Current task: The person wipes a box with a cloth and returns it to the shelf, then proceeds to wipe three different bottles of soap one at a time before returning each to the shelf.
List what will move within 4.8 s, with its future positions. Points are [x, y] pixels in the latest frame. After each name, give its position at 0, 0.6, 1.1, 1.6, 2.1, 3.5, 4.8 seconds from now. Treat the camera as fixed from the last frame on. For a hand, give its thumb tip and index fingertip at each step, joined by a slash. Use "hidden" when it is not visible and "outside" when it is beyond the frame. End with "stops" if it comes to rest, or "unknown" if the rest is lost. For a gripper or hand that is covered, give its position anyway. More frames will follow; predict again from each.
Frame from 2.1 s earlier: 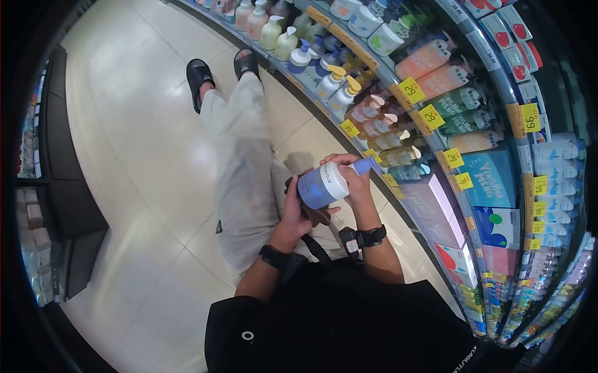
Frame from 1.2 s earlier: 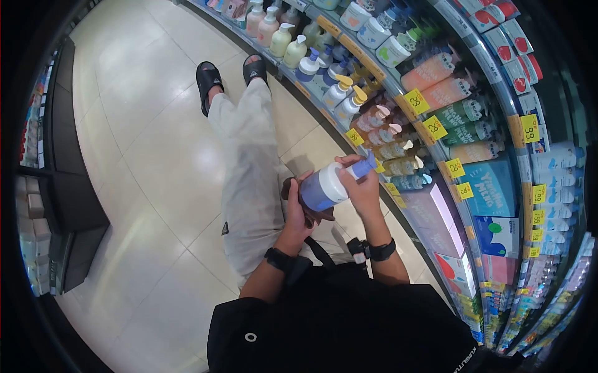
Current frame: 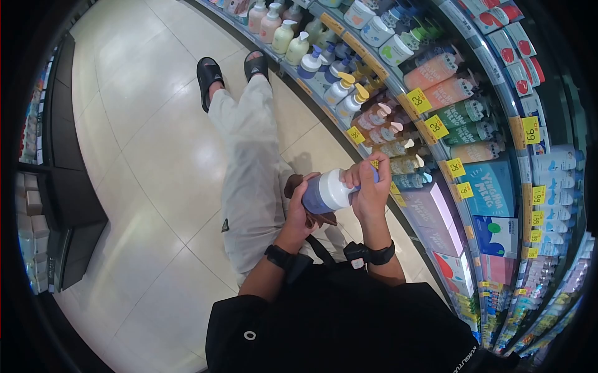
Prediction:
brown cloth: [315, 215] [316, 220] [312, 212] [318, 216] [303, 190] [297, 190] [306, 198]
left hand: [304, 181]/[319, 175] [309, 182]/[333, 185] [301, 180]/[318, 172] [304, 182]/[329, 180] [306, 185]/[324, 176] [308, 182]/[315, 171] [310, 184]/[321, 173]
right hand: [366, 160]/[367, 158] [356, 184]/[357, 171] [334, 168]/[359, 156] [338, 158]/[344, 153] [344, 200]/[337, 194] [339, 170]/[337, 162] [344, 181]/[340, 164]

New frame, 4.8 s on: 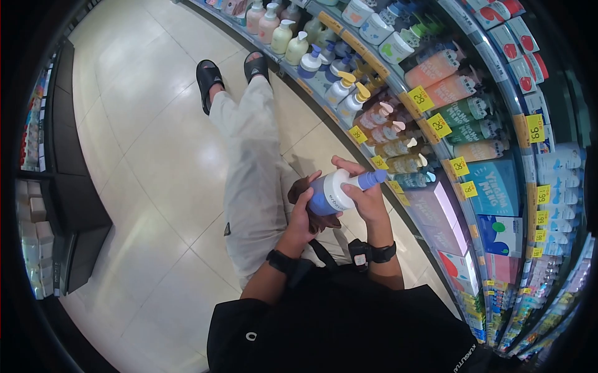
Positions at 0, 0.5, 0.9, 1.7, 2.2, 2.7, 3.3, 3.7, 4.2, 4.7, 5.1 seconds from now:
purple and white pump bottle: [335, 191] [335, 182] [331, 95] [335, 71] [330, 81] [324, 76] stops
white bottle with light blue pump: [377, 27] [377, 27] [377, 27] [377, 27] [377, 27] [377, 27] [380, 26] [380, 25] [358, 142] [314, 184] [319, 183]
brown cloth: [306, 201] [302, 192] [316, 189] [319, 183] [322, 183] [323, 191] [322, 197] [318, 191] [319, 205] [314, 225] [313, 222]
left hand: [310, 187]/[322, 175] [307, 181]/[305, 168] [323, 181]/[329, 169] [330, 185]/[338, 169] [334, 186]/[339, 171] [332, 187]/[343, 172] [327, 190]/[338, 177] [323, 184]/[335, 171] [291, 185]/[322, 172] [294, 198]/[318, 193] [298, 192]/[316, 186]
right hand: [344, 184]/[340, 167] [358, 151]/[351, 155] [336, 76]/[334, 75] [328, 50]/[332, 50] [327, 62]/[332, 62] [322, 74]/[324, 61] [396, 2]/[404, 0] [389, 2]/[400, 1] [398, 80]/[397, 69] [323, 204]/[334, 164] [320, 202]/[337, 171]

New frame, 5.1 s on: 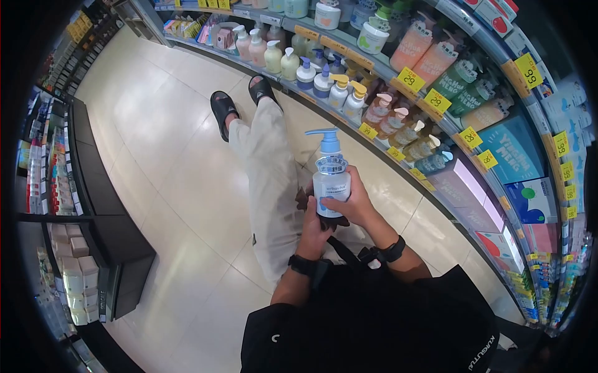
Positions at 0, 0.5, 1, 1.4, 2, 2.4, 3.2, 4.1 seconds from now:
brown cloth: [327, 221] [314, 204] [307, 200] [319, 217] [319, 217] [318, 216] [320, 218] [324, 216]
right hand: [323, 201]/[336, 170] [331, 215]/[339, 171] [327, 220]/[339, 175] [334, 206]/[340, 179] [335, 210]/[343, 183] [328, 206]/[337, 178] [328, 213]/[337, 180] [337, 201]/[343, 179]

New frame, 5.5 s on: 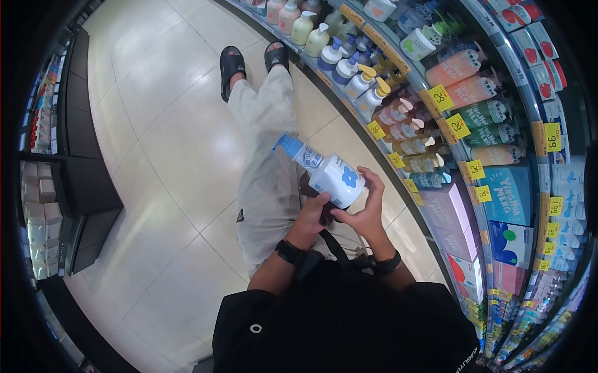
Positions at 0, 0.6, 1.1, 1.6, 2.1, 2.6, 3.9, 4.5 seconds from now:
white bottle with light blue pump: [331, 177] [331, 177] [334, 179] [339, 182] [343, 196] [341, 200] [332, 198] [364, 174]
brown cloth: [324, 210] [327, 210] [324, 210] [322, 204] [305, 192] [308, 192] [301, 174] [318, 180]
left hand: [326, 193]/[336, 180] [324, 192]/[337, 183] [323, 192]/[338, 180] [304, 192]/[330, 170] [283, 184]/[306, 154] [286, 184]/[315, 156] [294, 166]/[323, 155] [323, 173]/[335, 175]
right hand: [336, 205]/[366, 170] [336, 211]/[356, 173] [335, 214]/[357, 175] [343, 211]/[363, 176] [351, 222]/[365, 188] [344, 222]/[360, 192] [326, 224]/[335, 191] [357, 185]/[369, 157]

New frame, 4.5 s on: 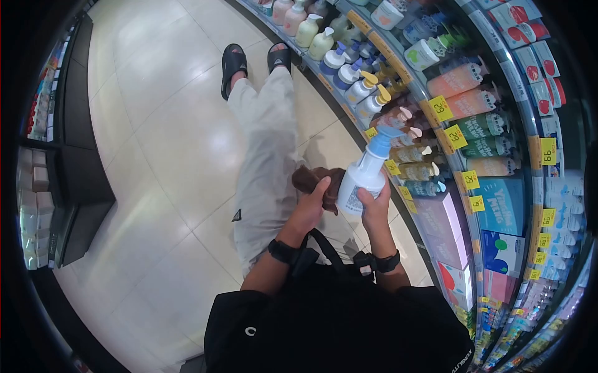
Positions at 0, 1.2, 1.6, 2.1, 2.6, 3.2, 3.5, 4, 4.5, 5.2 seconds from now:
white bottle with light blue pump: [364, 180] [341, 188] [339, 188] [336, 195] [339, 199] [337, 195] [337, 195] [337, 194] [336, 198] [333, 192]
brown cloth: [318, 184] [304, 180] [304, 176] [308, 176] [314, 179] [310, 176] stops
left hand: [323, 177]/[335, 179] [300, 168]/[322, 162] [313, 172]/[325, 169] [320, 175]/[335, 175] [325, 178]/[343, 180] [321, 176]/[337, 177] [321, 177]/[338, 178] [320, 177]/[339, 178] [322, 177]/[337, 178] [315, 175]/[327, 172]
right hand: [357, 190]/[369, 163] [378, 176]/[369, 167] [352, 187]/[357, 160] [346, 212]/[345, 172] [354, 218]/[351, 188] [349, 207]/[351, 182] [350, 213]/[352, 176] [364, 206]/[353, 170] [355, 210]/[351, 180] [370, 192]/[375, 166]

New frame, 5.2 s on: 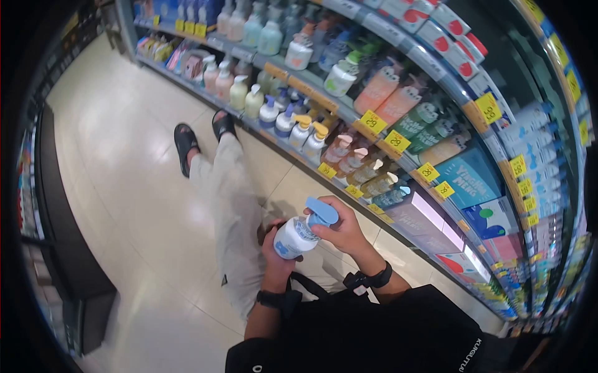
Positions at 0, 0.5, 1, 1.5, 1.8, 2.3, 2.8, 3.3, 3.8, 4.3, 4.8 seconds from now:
white bottle with light blue pump: [296, 237] [281, 234] [284, 213] [318, 57] [315, 55] [321, 62] stops
brown cloth: [267, 232] [277, 245] [273, 241] [280, 234] [279, 232] [278, 231] [279, 230] [279, 249] [301, 312] [260, 336] [204, 313]
left hand: [273, 229]/[283, 222] [267, 226]/[281, 220] [256, 224]/[273, 219] [268, 220]/[278, 220] [271, 220]/[279, 220] [271, 218]/[276, 218] [270, 218]/[276, 218] [269, 234]/[276, 231] [276, 313]/[288, 291] [230, 343]/[237, 320] [180, 317]/[183, 298]
right hand: [314, 230]/[313, 207] [294, 223]/[300, 209] [288, 199]/[297, 183] [322, 39]/[332, 31] [311, 37]/[321, 30] [321, 38]/[331, 36] [318, 46]/[321, 35] [328, 245]/[326, 240] [331, 253]/[326, 246] [263, 301]/[253, 288] [238, 289]/[233, 284]

